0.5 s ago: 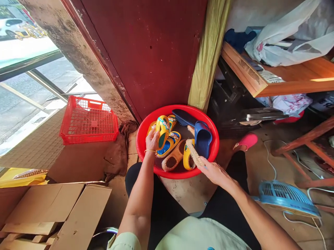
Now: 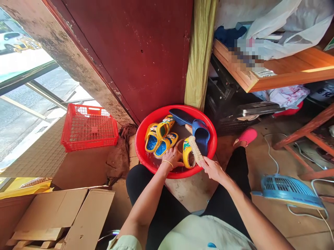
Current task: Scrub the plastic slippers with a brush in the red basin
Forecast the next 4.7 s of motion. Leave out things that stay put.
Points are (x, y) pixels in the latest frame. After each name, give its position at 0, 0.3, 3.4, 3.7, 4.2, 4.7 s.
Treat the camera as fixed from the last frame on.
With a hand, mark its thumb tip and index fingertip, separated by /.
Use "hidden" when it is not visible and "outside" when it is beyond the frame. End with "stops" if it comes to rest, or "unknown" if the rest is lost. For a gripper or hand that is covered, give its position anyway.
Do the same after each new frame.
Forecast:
scrub brush with light blue handle: (197, 152) (196, 152) hidden (186, 170) (199, 135) (193, 139)
beige plastic slipper: (177, 154) (174, 152) (180, 141) (169, 136) (180, 140) (178, 146)
left hand: (183, 166)/(178, 147) (176, 160)/(174, 145) (175, 141)/(181, 143) (173, 143)/(169, 136) (180, 156)/(173, 138) (178, 164)/(173, 149)

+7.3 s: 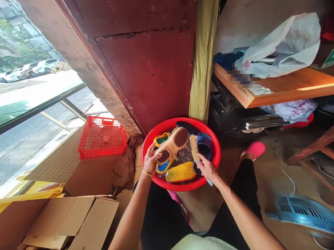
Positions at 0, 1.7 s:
yellow and blue child's slipper: (181, 173) (182, 163)
beige plastic slipper: (173, 145) (169, 137)
left hand: (162, 154)/(156, 142) (184, 165)/(183, 158)

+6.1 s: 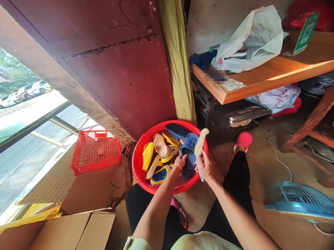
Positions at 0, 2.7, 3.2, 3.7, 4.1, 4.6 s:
scrub brush with light blue handle: (199, 147) (198, 144) (200, 142) (187, 147) (183, 149) (186, 148)
beige plastic slipper: hidden (188, 152) (181, 154) (172, 157) (172, 162) (170, 162)
dark blue slide slipper: (189, 151) (154, 150) stops
left hand: (187, 155)/(186, 159) (182, 157)/(178, 149) unknown
right hand: (198, 156)/(199, 150) (196, 156)/(199, 148) (197, 153)/(200, 146) (189, 161)/(188, 152) stops

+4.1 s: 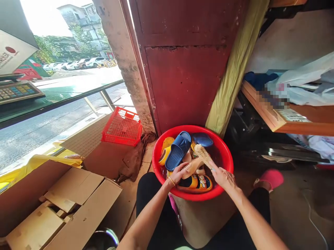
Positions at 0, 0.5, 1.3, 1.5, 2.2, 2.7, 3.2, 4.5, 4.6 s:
scrub brush with light blue handle: (206, 158) (210, 159) (215, 163) (206, 163) (194, 171) (189, 169) (205, 172) (218, 167) (204, 172)
beige plastic slipper: (194, 166) (192, 165) (201, 166) (196, 157) (203, 165) (201, 162) (196, 167) stops
left hand: (189, 172)/(190, 164) (191, 176)/(184, 158) (190, 181)/(196, 166) (188, 179)/(196, 168) (192, 177)/(194, 174) (192, 178)/(190, 171) (188, 175)/(187, 164) (187, 173)/(189, 167) (187, 174)/(189, 168)
right hand: (213, 171)/(209, 161) (212, 172)/(210, 163) (215, 177)/(214, 166) (211, 177)/(210, 165) (205, 187)/(199, 175) (198, 185)/(194, 172) (211, 184)/(205, 174) (220, 181)/(215, 177) (211, 187)/(204, 179)

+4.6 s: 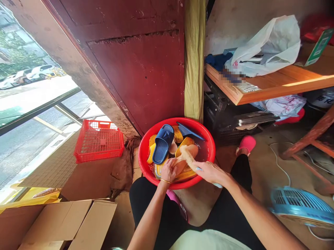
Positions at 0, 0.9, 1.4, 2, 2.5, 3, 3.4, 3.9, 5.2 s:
scrub brush with light blue handle: (189, 159) (187, 174) (186, 180) (185, 188) (200, 170) (199, 168) (198, 165) (199, 165) (182, 157)
yellow and blue child's slipper: (186, 174) (186, 174) (186, 174) (186, 174) (186, 174) (186, 174) (186, 174) (195, 162) (162, 147)
beige plastic slipper: (184, 157) (180, 156) (180, 153) (179, 155) (178, 139) (154, 130) (156, 140) (152, 139) (152, 139)
left hand: (176, 166)/(177, 159) (172, 164)/(173, 161) (172, 163)/(172, 159) (172, 163)/(171, 161) (173, 156)/(171, 150) (145, 137)/(143, 135) (150, 144)/(151, 142) (180, 164)/(179, 155) (177, 166)/(167, 150)
right hand: (198, 170)/(191, 165) (195, 184)/(191, 186) unknown

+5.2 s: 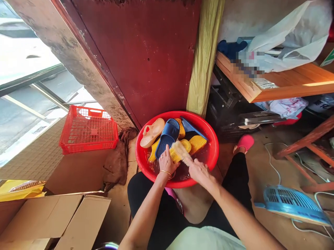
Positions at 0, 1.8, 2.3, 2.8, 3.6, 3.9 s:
scrub brush with light blue handle: (184, 155) (187, 152) (187, 163) (183, 164) (186, 154) (193, 146)
left hand: (178, 163)/(167, 146) (175, 154)/(177, 154) (173, 153)/(179, 157) unknown
right hand: (192, 171)/(186, 160) (193, 172)/(188, 159) (184, 163)/(180, 162) (187, 178)/(181, 175) (191, 168)/(188, 157) (195, 155)/(192, 147)

